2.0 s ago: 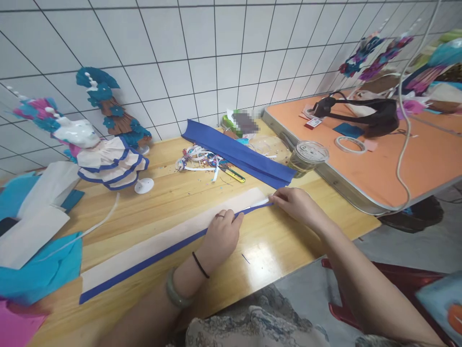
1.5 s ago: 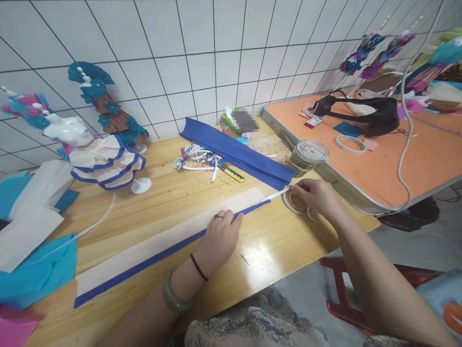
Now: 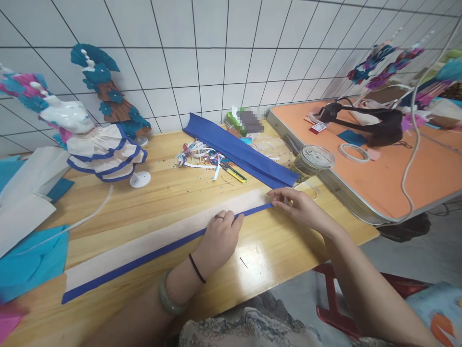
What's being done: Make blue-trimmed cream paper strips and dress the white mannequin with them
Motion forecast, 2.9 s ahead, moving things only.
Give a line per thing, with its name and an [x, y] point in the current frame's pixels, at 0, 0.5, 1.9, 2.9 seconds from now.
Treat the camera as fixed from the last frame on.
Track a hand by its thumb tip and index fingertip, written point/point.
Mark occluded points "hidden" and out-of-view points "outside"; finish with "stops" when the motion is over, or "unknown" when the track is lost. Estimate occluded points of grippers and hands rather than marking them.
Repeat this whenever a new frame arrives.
cream paper strip with blue trim: [170, 241] [170, 241] [171, 239] [191, 227]
left hand: [234, 228]/[241, 220] [234, 228]/[242, 216] [236, 228]/[242, 218] [152, 291]/[138, 263]
right hand: [274, 203]/[268, 197] [269, 199]/[264, 196] [257, 232]/[249, 212] [252, 236]/[250, 214]

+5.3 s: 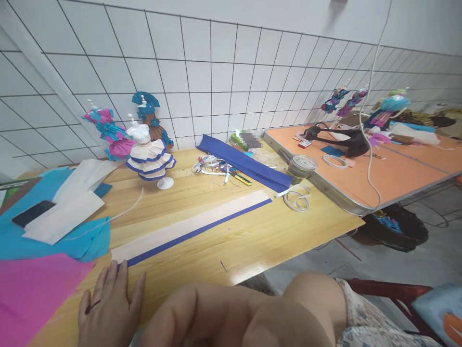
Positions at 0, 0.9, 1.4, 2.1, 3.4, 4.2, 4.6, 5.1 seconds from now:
cream paper strip with blue trim: [196, 225] [196, 225] [196, 225] [196, 225] [196, 225] [196, 225] [208, 224] [209, 224]

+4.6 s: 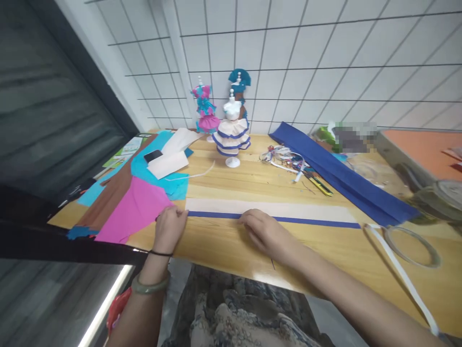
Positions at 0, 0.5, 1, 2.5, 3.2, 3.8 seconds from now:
cream paper strip with blue trim: [269, 213] [267, 214] [266, 213] [257, 208] [250, 210] [248, 209]
thin roll of double-sided tape: [411, 247] hidden hidden [403, 240] [438, 247] [440, 246]
left hand: [186, 210]/[183, 218] [178, 211]/[179, 216] [177, 212]/[180, 212] [253, 213]/[250, 209] [285, 234]/[286, 222] [283, 234]/[285, 223]
right hand: [247, 224]/[236, 223] [206, 218]/[208, 219] [200, 216]/[202, 219] [402, 231]/[384, 219] [414, 237]/[418, 248] [423, 239]/[438, 256]

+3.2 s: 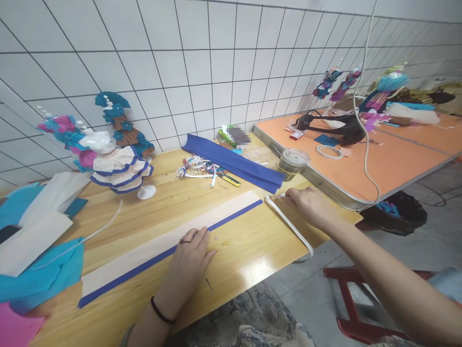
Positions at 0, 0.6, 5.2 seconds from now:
cream paper strip with blue trim: [177, 242] [177, 242] [220, 187]
left hand: [213, 249]/[212, 234] [212, 249]/[212, 235] [117, 279]/[124, 260]

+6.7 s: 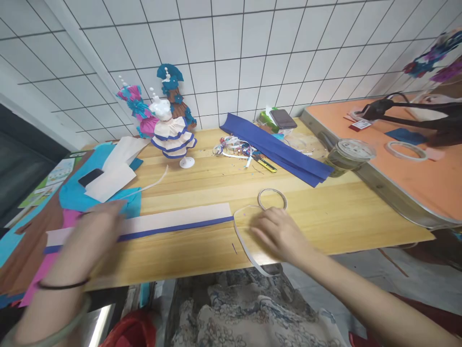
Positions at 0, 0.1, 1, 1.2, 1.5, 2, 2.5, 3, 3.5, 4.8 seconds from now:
cream paper strip with blue trim: [143, 227] [142, 227] [142, 226] [142, 226] [142, 226] [143, 226] [136, 227] [140, 225] [132, 226] [129, 226]
yellow and black thread snips: [266, 165] [266, 165] [266, 165] [266, 165] [266, 165] [266, 165] [266, 165] [262, 158] [283, 170] [234, 231]
left hand: [146, 214]/[148, 208] [191, 210]/[191, 204] [214, 205]/[211, 208] [214, 202]/[212, 206] [221, 218]/[215, 209] [231, 220]/[224, 221] [230, 219]/[220, 218] [229, 218]/[223, 218] [229, 216]/[221, 216] [229, 212]/[219, 214]
right hand: [255, 229]/[254, 226] [243, 242]/[250, 241] [245, 234]/[249, 243] [248, 231]/[249, 239] [249, 229]/[248, 236] [256, 227]/[254, 233] [270, 210]/[266, 213] [267, 168]/[266, 169] [290, 172]/[281, 171] [235, 222]/[231, 231]

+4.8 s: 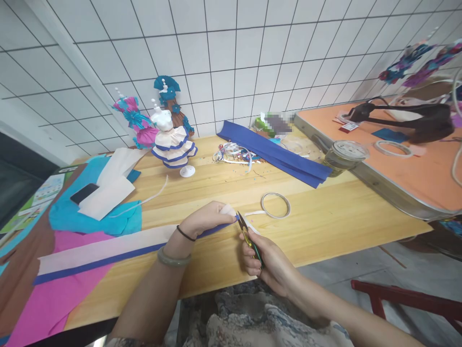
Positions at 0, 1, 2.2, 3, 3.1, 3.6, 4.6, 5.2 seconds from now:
cream paper strip with blue trim: [139, 244] [138, 243] [146, 236] [157, 228] [168, 225] stops
thin roll of double-sided tape: [275, 205] [275, 205] [275, 205] [275, 205] [275, 205] [276, 204] [284, 172] [287, 174]
yellow and black thread snips: [249, 239] [246, 238] [255, 248] [260, 248] [260, 247] [267, 251] [326, 219] [307, 204]
left hand: [239, 220]/[229, 223] [238, 221]/[229, 223] [234, 208]/[234, 206] [237, 196]/[237, 193] [242, 199]/[240, 201] [267, 212]/[268, 213] [291, 176]/[290, 176] [305, 234]/[290, 234]
right hand: [247, 230]/[243, 239] [245, 229]/[242, 240] [256, 239]/[247, 254] [259, 239]/[248, 256] [259, 239]/[248, 256] [264, 243]/[253, 257] [329, 221]/[318, 226] [305, 202]/[311, 214]

